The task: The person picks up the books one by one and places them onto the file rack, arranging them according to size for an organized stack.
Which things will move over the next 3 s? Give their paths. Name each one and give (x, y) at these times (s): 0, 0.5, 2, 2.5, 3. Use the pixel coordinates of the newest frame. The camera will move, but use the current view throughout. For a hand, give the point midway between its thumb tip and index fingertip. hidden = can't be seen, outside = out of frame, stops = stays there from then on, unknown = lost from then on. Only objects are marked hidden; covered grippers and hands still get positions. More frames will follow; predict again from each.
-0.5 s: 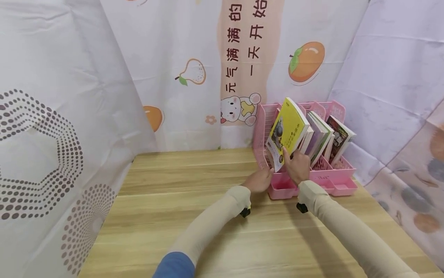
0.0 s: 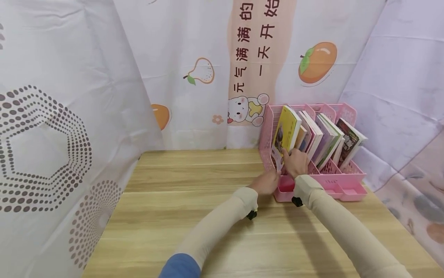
left hand: (285, 177) (285, 176) (239, 164) (217, 156) (215, 155)
right hand: (291, 155) (290, 159) (248, 157) (229, 153) (235, 152)

